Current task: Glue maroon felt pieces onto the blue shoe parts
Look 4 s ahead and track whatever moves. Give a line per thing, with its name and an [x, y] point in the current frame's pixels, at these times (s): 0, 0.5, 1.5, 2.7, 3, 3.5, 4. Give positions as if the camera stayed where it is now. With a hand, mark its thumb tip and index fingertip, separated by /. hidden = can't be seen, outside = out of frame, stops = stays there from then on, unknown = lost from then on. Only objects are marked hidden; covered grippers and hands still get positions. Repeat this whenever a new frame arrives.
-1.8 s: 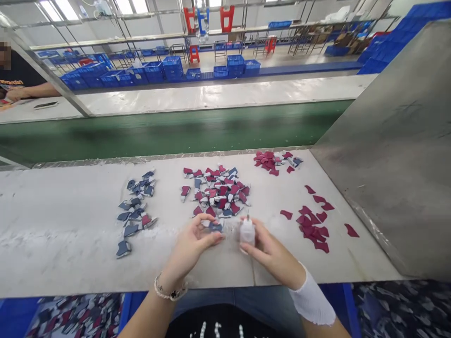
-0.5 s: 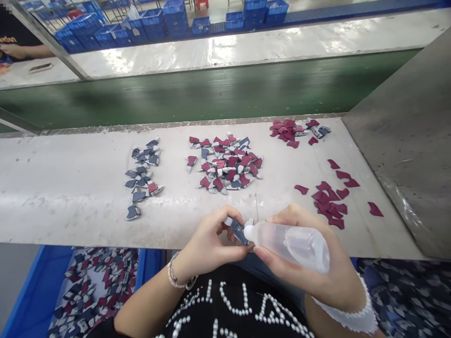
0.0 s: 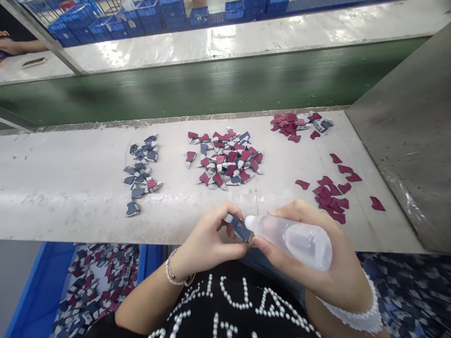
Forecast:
clear plastic glue bottle: [292, 239] [285, 247] [293, 251] [303, 247] [305, 247] [267, 204] [258, 204]
blue and grey shoe part: [240, 228] [237, 225] [239, 226] [238, 225] [240, 227] [210, 204] [217, 201]
left hand: [247, 247]/[243, 225] [246, 246]/[244, 225] [241, 243]/[243, 225] [236, 241]/[241, 223] [237, 242]/[243, 225] [224, 212]/[212, 201] [227, 206]/[216, 198]
right hand: [257, 238]/[273, 238] [253, 244]/[271, 244] [257, 251]/[280, 252] [265, 240]/[283, 243] [266, 242]/[285, 245] [259, 214]/[266, 197] [300, 180]/[302, 173]

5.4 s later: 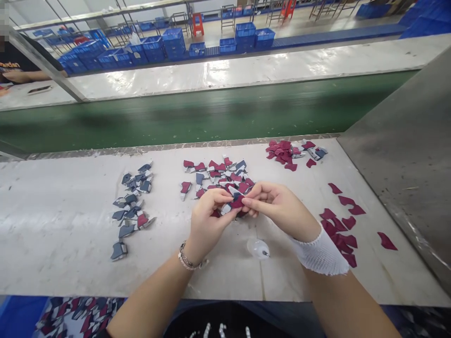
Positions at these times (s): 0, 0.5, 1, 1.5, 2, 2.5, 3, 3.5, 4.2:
blue and grey shoe part: [233, 201] [234, 201] [235, 207] [235, 207] [234, 206] [233, 205] [238, 212] [235, 214] hidden
maroon felt piece: [237, 202] [238, 202] [241, 209] [241, 211] [238, 210] [236, 209] [238, 217] hidden hidden
left hand: [236, 207]/[231, 202] [238, 208]/[233, 203] [242, 216]/[235, 210] [242, 217]/[236, 209] [242, 215]/[237, 207] [240, 215]/[235, 207] [244, 223]/[235, 220] [241, 220]/[236, 217] [227, 222]/[215, 179]
right hand: [239, 201]/[248, 203] [238, 199]/[245, 198] [240, 200]/[236, 202] [241, 201]/[238, 204] [240, 199]/[237, 205] [238, 200]/[236, 203] [241, 214]/[237, 218] [239, 214]/[234, 219] [245, 218]/[249, 170]

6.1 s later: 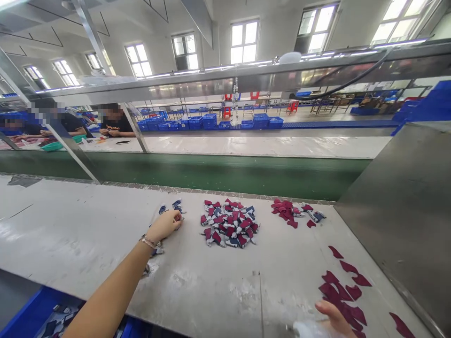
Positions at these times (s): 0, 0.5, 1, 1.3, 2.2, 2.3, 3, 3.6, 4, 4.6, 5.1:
clear plastic glue bottle: hidden hidden [266, 283] [272, 302] [276, 304] [274, 307] [275, 315] [277, 315] [279, 316] [282, 325] [285, 309]
blue and grey shoe part: hidden hidden [220, 270] [236, 282] [241, 282] [240, 281] [239, 282] [241, 284] [242, 285] [242, 284] [241, 282]

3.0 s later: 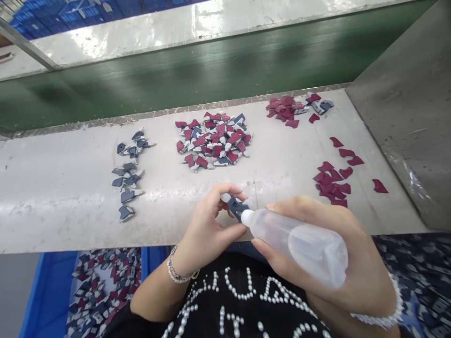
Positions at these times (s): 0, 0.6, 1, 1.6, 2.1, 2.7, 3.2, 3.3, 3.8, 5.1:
clear plastic glue bottle: [297, 244] [302, 244] [303, 244] [309, 253] [316, 236] [334, 242] [259, 187] stops
blue and grey shoe part: [236, 207] [238, 208] [240, 208] [239, 207] [238, 205] [240, 208] [213, 197] [215, 198] [230, 213] [254, 222]
maroon felt piece: [346, 173] [346, 173] [346, 173] [346, 173] [346, 173] [346, 173] [346, 173] [346, 173] [340, 162] [258, 223]
left hand: [245, 222]/[243, 194] [245, 223]/[246, 194] [246, 223]/[247, 195] [247, 216]/[245, 194] [246, 213]/[242, 193] [249, 216]/[243, 196] [232, 204]/[212, 194] [232, 205]/[213, 194] [240, 219]/[228, 209] [260, 231]/[257, 224]
right hand: [254, 237]/[274, 236] [259, 243]/[281, 238] [261, 242]/[277, 235] [264, 248]/[283, 244] [271, 230]/[283, 226] [283, 238]/[297, 226] [255, 196]/[265, 181] [261, 199]/[266, 177] [320, 158]/[322, 157] [262, 225]/[275, 225]

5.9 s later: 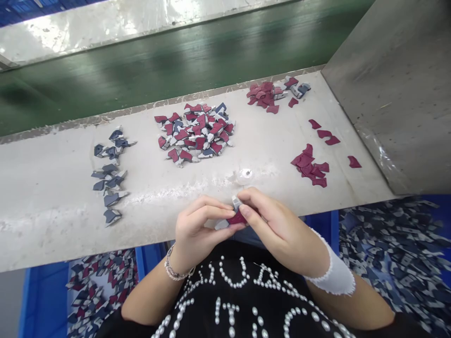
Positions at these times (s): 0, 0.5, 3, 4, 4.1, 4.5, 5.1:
clear plastic glue bottle: [245, 176] [245, 176] [270, 175] [283, 192] [283, 193] [286, 208] [283, 211]
blue and grey shoe part: [116, 134] [116, 134] [169, 153] [219, 195] [220, 198] [222, 205] [229, 202]
left hand: [242, 225]/[234, 215] [235, 224]/[231, 218] [143, 131]/[162, 124] [228, 202]/[214, 175] [228, 205]/[216, 180] [233, 212]/[219, 189] [237, 214]/[227, 194]
right hand: [241, 203]/[237, 214] [241, 219]/[229, 222] [265, 199]/[243, 162] [259, 210]/[255, 182] [258, 211]/[255, 184] [256, 227]/[256, 194] [248, 217]/[265, 209]

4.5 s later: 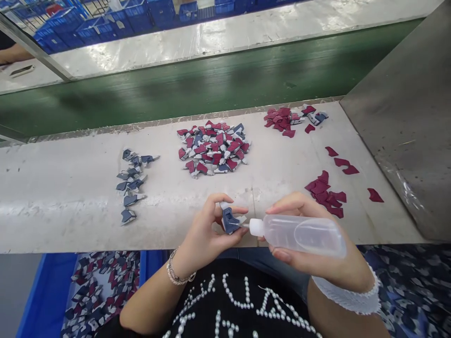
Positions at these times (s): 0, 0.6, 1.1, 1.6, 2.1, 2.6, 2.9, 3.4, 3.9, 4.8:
clear plastic glue bottle: [300, 235] [297, 237] [294, 247] [289, 249] [287, 250] [289, 247] [293, 251] [295, 252] [300, 253] [305, 268]
blue and grey shoe part: [230, 221] [239, 218] [238, 221] [235, 218] [235, 217] [235, 219] [237, 220] stops
left hand: [245, 230]/[233, 205] [248, 233]/[240, 211] [250, 237]/[243, 214] [247, 235]/[241, 211] [247, 236]/[241, 211] [245, 238]/[239, 213] [243, 239]/[241, 213] [242, 236]/[241, 211] [245, 238]/[243, 214] [241, 235]/[241, 210]
right hand: [268, 249]/[271, 217] [261, 238]/[279, 232] [255, 240]/[274, 238] [251, 242]/[269, 240] [248, 240]/[260, 235] [248, 237]/[261, 232] [249, 242]/[269, 242] [252, 245]/[273, 242] [253, 246]/[273, 240] [256, 261]/[279, 256]

